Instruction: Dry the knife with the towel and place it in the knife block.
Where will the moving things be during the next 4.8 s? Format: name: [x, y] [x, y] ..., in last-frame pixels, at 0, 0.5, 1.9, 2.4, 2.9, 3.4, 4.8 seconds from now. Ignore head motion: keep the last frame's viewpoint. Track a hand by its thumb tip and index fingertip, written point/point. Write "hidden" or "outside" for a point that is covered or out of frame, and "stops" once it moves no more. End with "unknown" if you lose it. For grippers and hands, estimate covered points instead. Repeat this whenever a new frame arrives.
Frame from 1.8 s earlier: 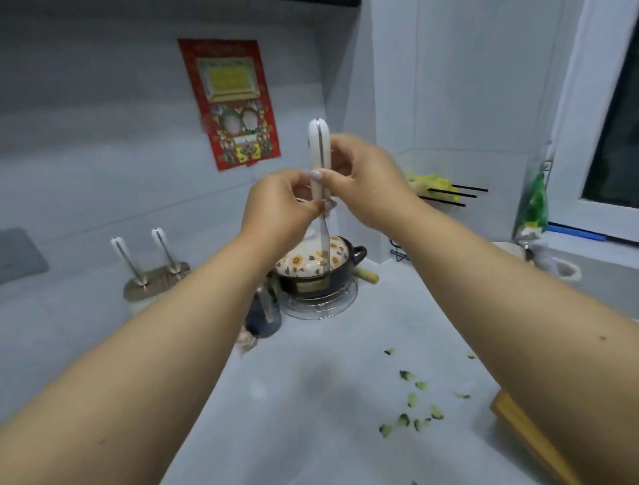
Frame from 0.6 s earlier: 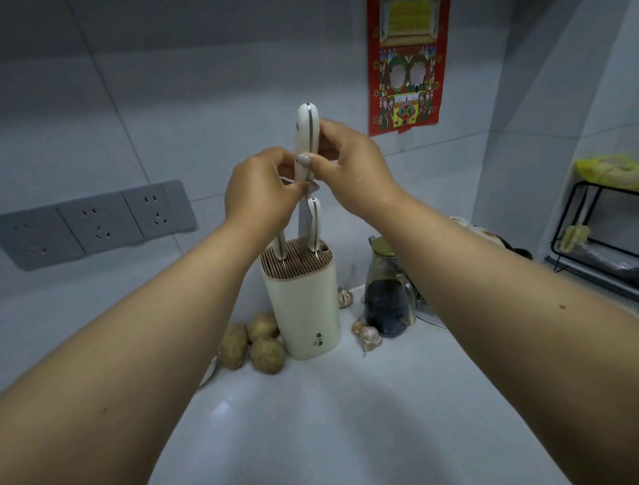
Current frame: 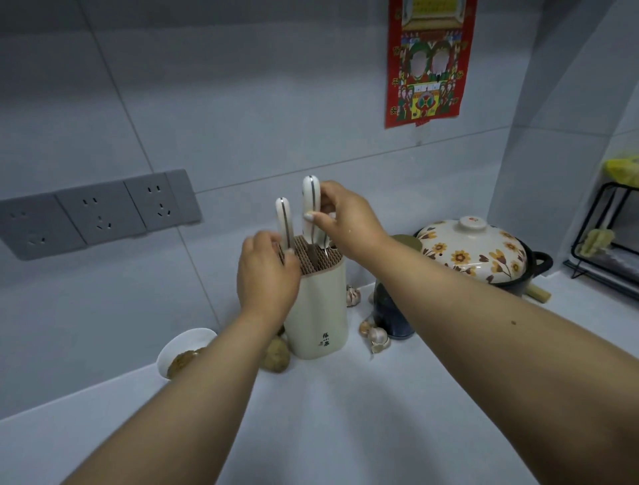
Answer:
large white-handled kitchen knife: [312, 218] [307, 238] hidden hidden hidden hidden hidden
left hand: [291, 252]/[280, 239] [288, 292]/[282, 268] outside outside outside unknown
right hand: [306, 214]/[307, 196] [303, 237]/[304, 216] outside outside unknown

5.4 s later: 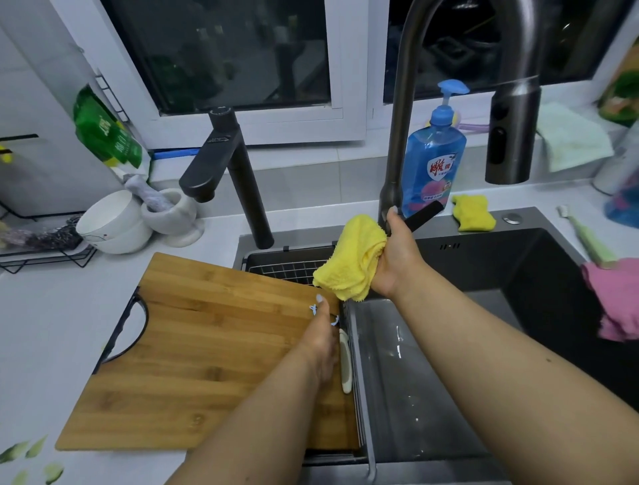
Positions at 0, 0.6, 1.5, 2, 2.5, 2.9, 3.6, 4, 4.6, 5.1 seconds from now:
small cream-handled paring knife: [345, 354] [345, 354] [264, 300] [231, 309] [165, 323] [114, 333] [81, 351] [49, 335] outside outside
yellow towel: [351, 258] [355, 260] [305, 272] [244, 289] [207, 295] [198, 315] [167, 347] [157, 339] stops
light blue peeler: [326, 319] [327, 316] [315, 360] stops
left hand: [328, 295]/[347, 328] [335, 316]/[355, 330] [246, 307]/[260, 291] [208, 306]/[219, 305] [125, 335]/[138, 335] [60, 363]/[83, 356] [50, 354]/[61, 357] [7, 349]/[39, 345] outside outside
right hand: [387, 208]/[349, 227] [393, 214]/[355, 228] [318, 246]/[305, 252] [225, 283]/[246, 268] [199, 280]/[210, 266] [178, 280]/[204, 273] [143, 307]/[162, 317] [98, 292]/[119, 311] outside outside

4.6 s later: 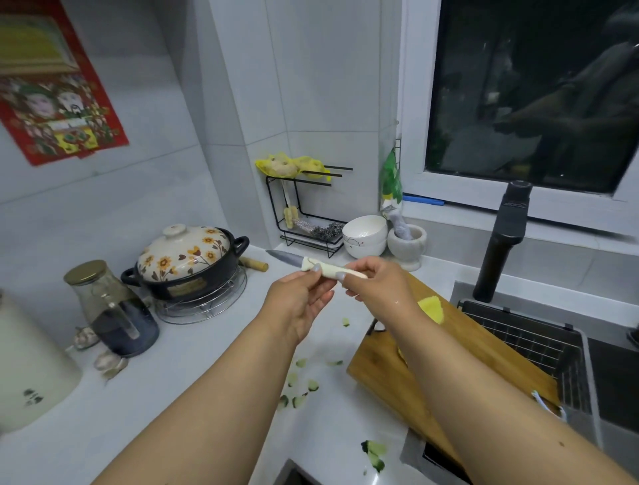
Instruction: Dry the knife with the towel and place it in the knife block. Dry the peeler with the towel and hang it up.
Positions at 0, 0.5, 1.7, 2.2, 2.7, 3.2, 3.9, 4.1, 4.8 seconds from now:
small cream-handled paring knife: [315, 266] [151, 272] outside outside outside outside hidden hidden hidden
yellow towel: [430, 311] [430, 311] [430, 311] [430, 311] [430, 311] [430, 311] [430, 311] [424, 342] [544, 334]
left hand: [322, 270]/[327, 270] [158, 293]/[168, 293] outside outside [5, 306]/[18, 297] [179, 275]/[188, 277] [416, 296]/[413, 299] [426, 312]/[403, 310] [559, 294]/[559, 311]
right hand: [337, 274]/[343, 273] [170, 261]/[172, 253] outside outside outside/[10, 239] [173, 220]/[183, 230] [457, 236]/[448, 250] [481, 256]/[465, 275] [577, 295]/[521, 304]

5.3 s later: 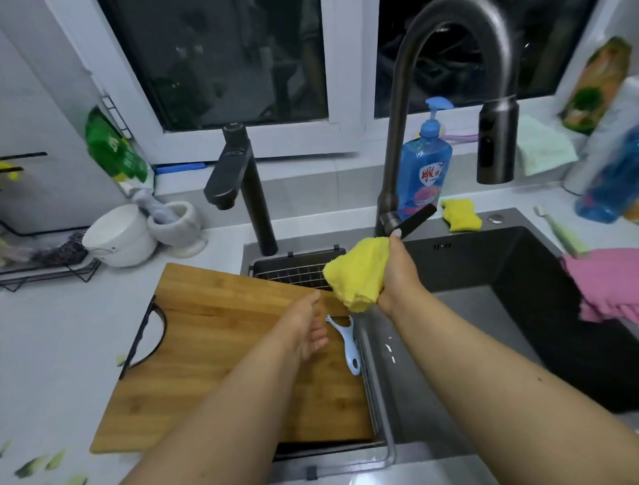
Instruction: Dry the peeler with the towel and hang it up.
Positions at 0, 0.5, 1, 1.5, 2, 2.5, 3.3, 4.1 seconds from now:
yellow towel: [358, 273] [370, 280] [376, 276] [361, 268] [294, 293] [297, 270] [242, 275] [288, 285]
light blue peeler: [347, 342] [355, 338] [352, 337] [314, 307] [280, 285] [245, 272] [223, 289] [235, 274]
left hand: [323, 294]/[325, 311] [347, 305]/[361, 333] [336, 305]/[361, 330] [306, 307]/[310, 300] [273, 281]/[284, 278] [224, 287]/[237, 282] [213, 266]/[230, 278] [226, 290]/[216, 283]
right hand: [390, 232]/[367, 245] [402, 239]/[376, 253] [406, 234]/[379, 248] [379, 240]/[362, 245] [289, 256]/[288, 266] [312, 227]/[300, 232] [231, 275]/[225, 294] [299, 244]/[285, 257]

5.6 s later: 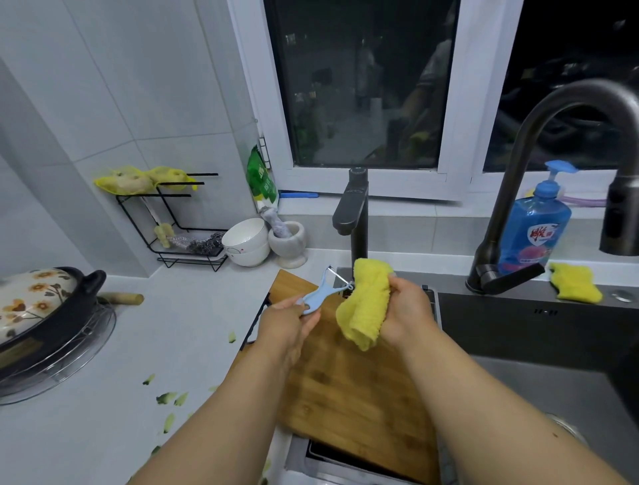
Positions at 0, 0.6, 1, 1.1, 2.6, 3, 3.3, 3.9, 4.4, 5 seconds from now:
yellow towel: [365, 303] [382, 262] [391, 230] [392, 223] [302, 338] stops
light blue peeler: [323, 293] [322, 274] [313, 269] [310, 267] [207, 257] [200, 238] [211, 228] [208, 214] [171, 215] [161, 209]
left hand: [305, 305]/[307, 300] [307, 292]/[308, 284] [299, 288]/[302, 279] [297, 285]/[298, 277] [178, 254]/[186, 249] [171, 223]/[176, 218] [188, 213]/[193, 213] [192, 203]/[193, 205] [159, 202]/[159, 208] [152, 206]/[153, 214]
right hand: [386, 279]/[366, 280] [402, 234]/[388, 243] [407, 202]/[400, 201] [406, 195]/[400, 194] [207, 253]/[202, 260] [190, 244]/[182, 238] [195, 230]/[196, 227] [192, 216]/[197, 214] [170, 214]/[177, 210] [171, 202]/[175, 203]

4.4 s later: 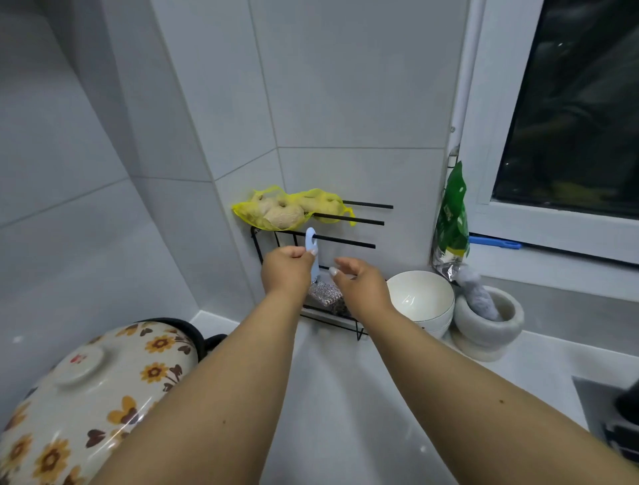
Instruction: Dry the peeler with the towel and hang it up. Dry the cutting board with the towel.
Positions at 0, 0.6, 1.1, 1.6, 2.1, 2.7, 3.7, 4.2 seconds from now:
left hand: [316, 245]/[314, 254] [321, 258]/[320, 272] [451, 332]/[453, 357] [550, 449]/outside [541, 463]/outside [535, 450]/outside [526, 472]/[492, 484] outside
right hand: [332, 267]/[335, 256] [353, 256]/[350, 254] [503, 291]/[484, 299] outside outside outside outside outside

